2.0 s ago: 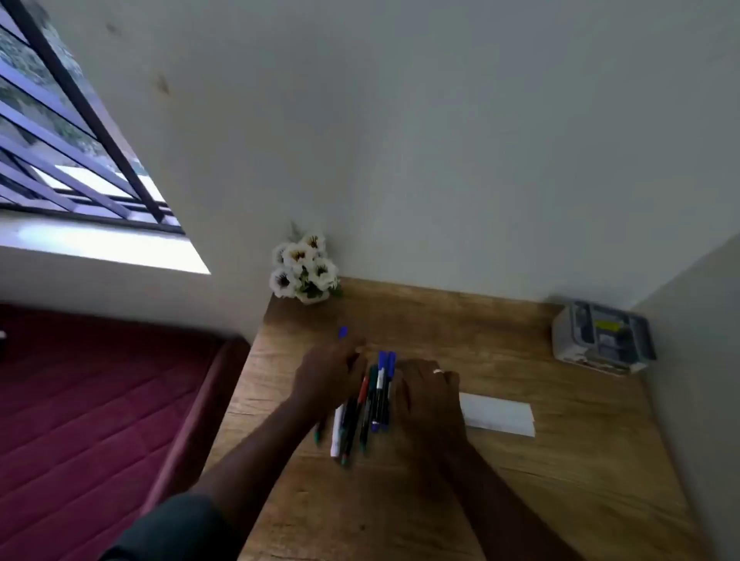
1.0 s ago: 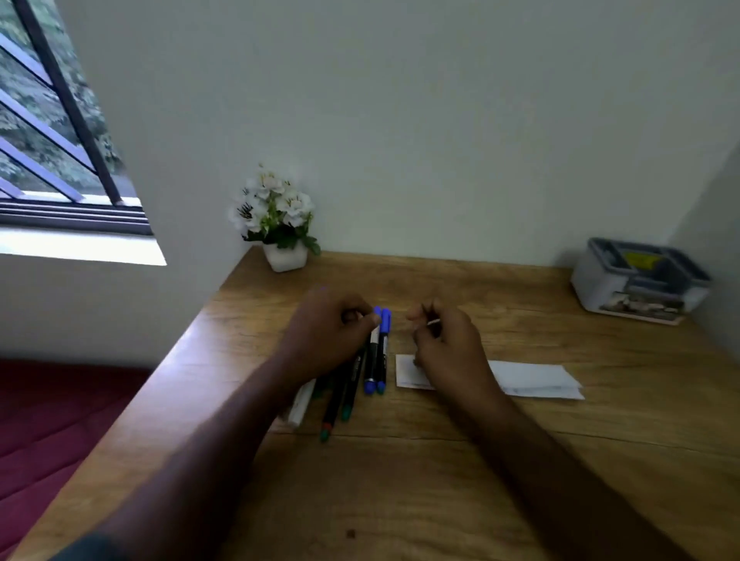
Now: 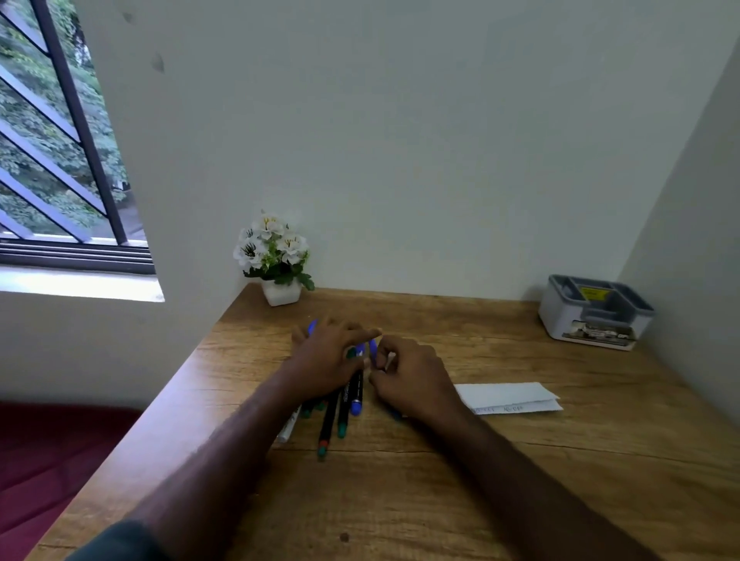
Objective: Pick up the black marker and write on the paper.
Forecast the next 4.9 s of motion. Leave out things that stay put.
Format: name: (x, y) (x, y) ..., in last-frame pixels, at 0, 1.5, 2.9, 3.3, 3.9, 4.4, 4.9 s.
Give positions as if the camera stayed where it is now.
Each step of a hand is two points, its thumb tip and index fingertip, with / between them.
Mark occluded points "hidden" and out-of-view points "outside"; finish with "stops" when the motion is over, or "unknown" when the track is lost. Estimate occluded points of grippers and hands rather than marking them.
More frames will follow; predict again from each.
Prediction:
thin black marker with blue cap: (377, 361) (448, 298) (475, 411) stops
left hand: (368, 353)/(380, 327) (369, 325)/(378, 318) (415, 412)/(411, 369) stops
right hand: (373, 368)/(380, 371) (425, 316)/(418, 323) (416, 411)/(429, 426) (412, 408)/(426, 424) (410, 410)/(425, 427) (419, 408)/(431, 424) (417, 408)/(431, 424)

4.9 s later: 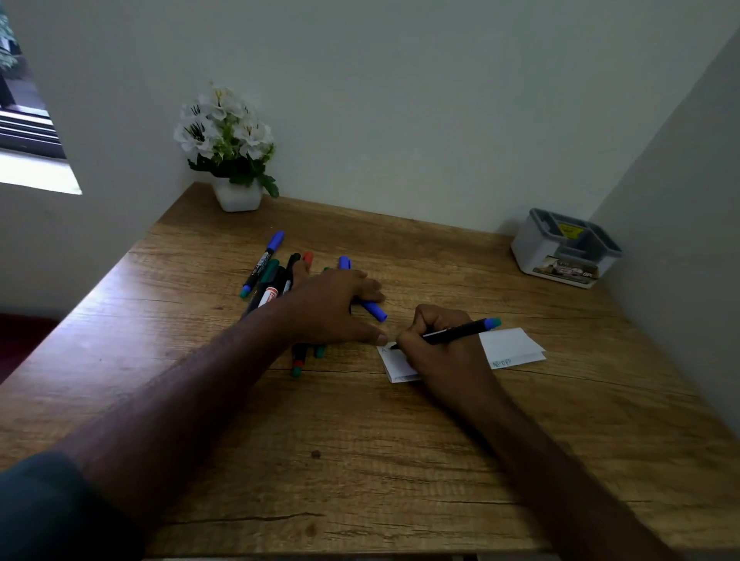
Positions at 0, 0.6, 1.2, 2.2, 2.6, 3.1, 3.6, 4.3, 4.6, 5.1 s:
thin black marker with blue cap: (447, 334) (450, 333) (453, 331) (458, 331) (460, 331) (462, 329) (463, 329) (484, 324) (485, 314) (487, 316)
left hand: (387, 336)/(385, 292) (388, 336)/(385, 291) (387, 336)/(386, 292) (386, 335)/(387, 290) (387, 337)/(387, 291) (394, 337)/(399, 297) (394, 343)/(398, 302) (376, 302)/(383, 291) (387, 291)/(390, 289) (413, 292)/(421, 289)
right hand: (395, 330)/(410, 347) (403, 329)/(412, 346) (404, 330)/(415, 345) (410, 329)/(423, 346) (411, 328)/(424, 345) (415, 327)/(427, 343) (415, 325)/(430, 342) (438, 309)/(437, 325) (444, 302)/(445, 310) (446, 302)/(446, 307)

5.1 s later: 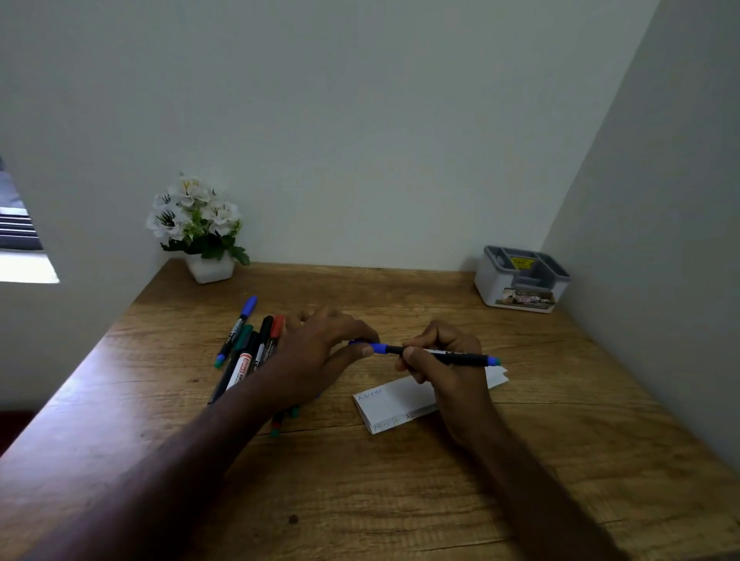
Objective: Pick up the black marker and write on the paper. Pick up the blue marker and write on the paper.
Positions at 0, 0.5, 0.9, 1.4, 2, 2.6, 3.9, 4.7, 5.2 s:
thin black marker with blue cap: (442, 356) (421, 355) (475, 296) (603, 248) (574, 264) (571, 270) stops
thick black and silver marker with blue cap: (313, 324) (313, 324) (313, 324) hidden hidden hidden (355, 300) (431, 301) (435, 350)
left hand: (373, 343)/(382, 338) (374, 358)/(386, 358) (423, 309)/(423, 313) (517, 280)/(513, 279) (515, 283)/(511, 281) (457, 285)/(455, 284) (327, 308)/(332, 301) (341, 354)/(367, 315) (364, 372)/(365, 357)
right hand: (405, 348)/(404, 353) (383, 351)/(398, 360) (455, 304)/(445, 296) (618, 248)/(614, 242) (571, 273)/(568, 261) (490, 278)/(487, 276) (358, 301)/(361, 294) (415, 275)/(388, 298) (392, 343)/(390, 355)

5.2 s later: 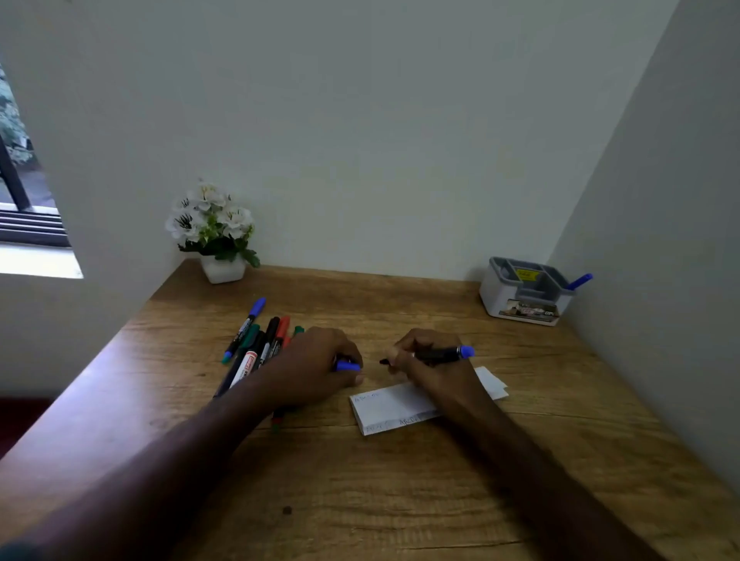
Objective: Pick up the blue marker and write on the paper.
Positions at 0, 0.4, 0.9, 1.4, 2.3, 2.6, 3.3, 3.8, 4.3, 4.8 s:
thick black and silver marker with blue cap: (431, 356) (435, 365) (436, 375) (429, 375) (431, 375) (434, 374) (437, 371) (438, 372) (442, 369) (446, 367)
left hand: (363, 374)/(366, 361) (370, 401)/(374, 361) stops
right hand: (391, 347)/(389, 359) (400, 374)/(407, 381) (398, 380)/(402, 391) (395, 381)/(400, 393) (395, 381)/(400, 391) (397, 378)/(403, 390) (401, 377)/(409, 388) (401, 377)/(408, 387) (405, 375)/(414, 386) (409, 369)/(418, 382)

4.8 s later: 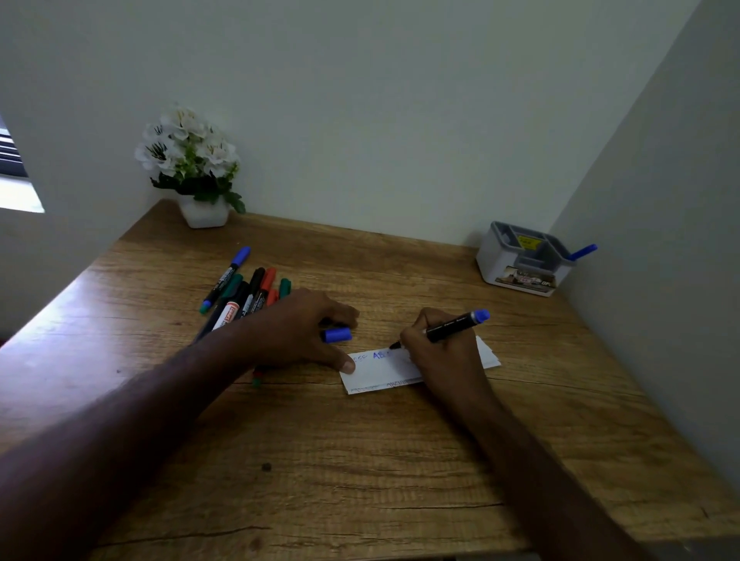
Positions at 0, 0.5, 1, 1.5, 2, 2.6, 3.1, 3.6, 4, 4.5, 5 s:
thick black and silver marker with blue cap: (442, 330) (441, 333) (441, 332) (445, 331) (457, 328) (445, 325) (428, 328) (432, 327) (460, 309) (595, 208) (602, 237)
left hand: (354, 361)/(363, 316) (352, 362)/(363, 316) (353, 362)/(363, 316) (352, 363)/(363, 315) (353, 363)/(362, 315) (354, 322)/(352, 311) (366, 325)/(377, 313) (376, 330)/(383, 334) (414, 319)/(415, 329) (500, 269)/(494, 268) (524, 248)/(520, 238)
right hand: (402, 331)/(411, 344) (401, 337)/(413, 350) (400, 336)/(409, 347) (406, 333)/(415, 346) (418, 324)/(425, 339) (422, 316)/(421, 324) (412, 320)/(411, 329) (410, 320)/(416, 331) (419, 311)/(421, 315) (581, 251)/(573, 245) (603, 236)/(604, 230)

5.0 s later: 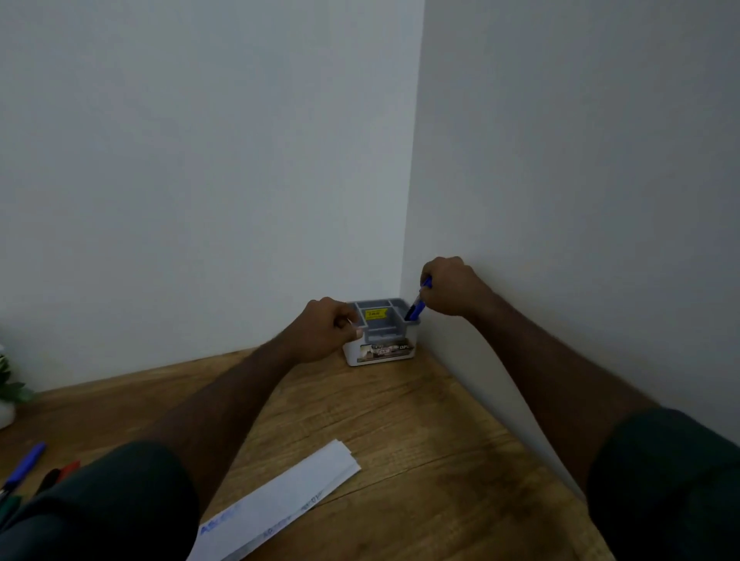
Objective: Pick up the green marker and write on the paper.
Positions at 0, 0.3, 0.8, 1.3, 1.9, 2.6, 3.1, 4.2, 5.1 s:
thick black and silver marker with blue cap: (421, 297) (413, 310) stops
black marker with green cap: (15, 557) (15, 557) (15, 557) outside (122, 480) (175, 488) (235, 454) (262, 486) (261, 486)
folded white paper strip: (272, 505) (272, 505) (272, 505) (272, 505) (272, 505) (272, 505) (272, 505) (257, 522) (253, 526)
left hand: (358, 330)/(356, 320) (344, 336)/(346, 328) (202, 413)/(201, 416) outside (146, 456)/(156, 447) (178, 497)/(210, 466) (181, 495)/(195, 461) (206, 530)/(214, 483) (205, 530)/(215, 478)
right hand: (424, 294)/(425, 287) (414, 296)/(418, 288) (226, 407)/(222, 410) (46, 543)/(75, 528) (176, 451)/(177, 453) (195, 429)/(188, 468) (268, 381)/(228, 437) (260, 478)/(264, 498) (257, 478)/(266, 497)

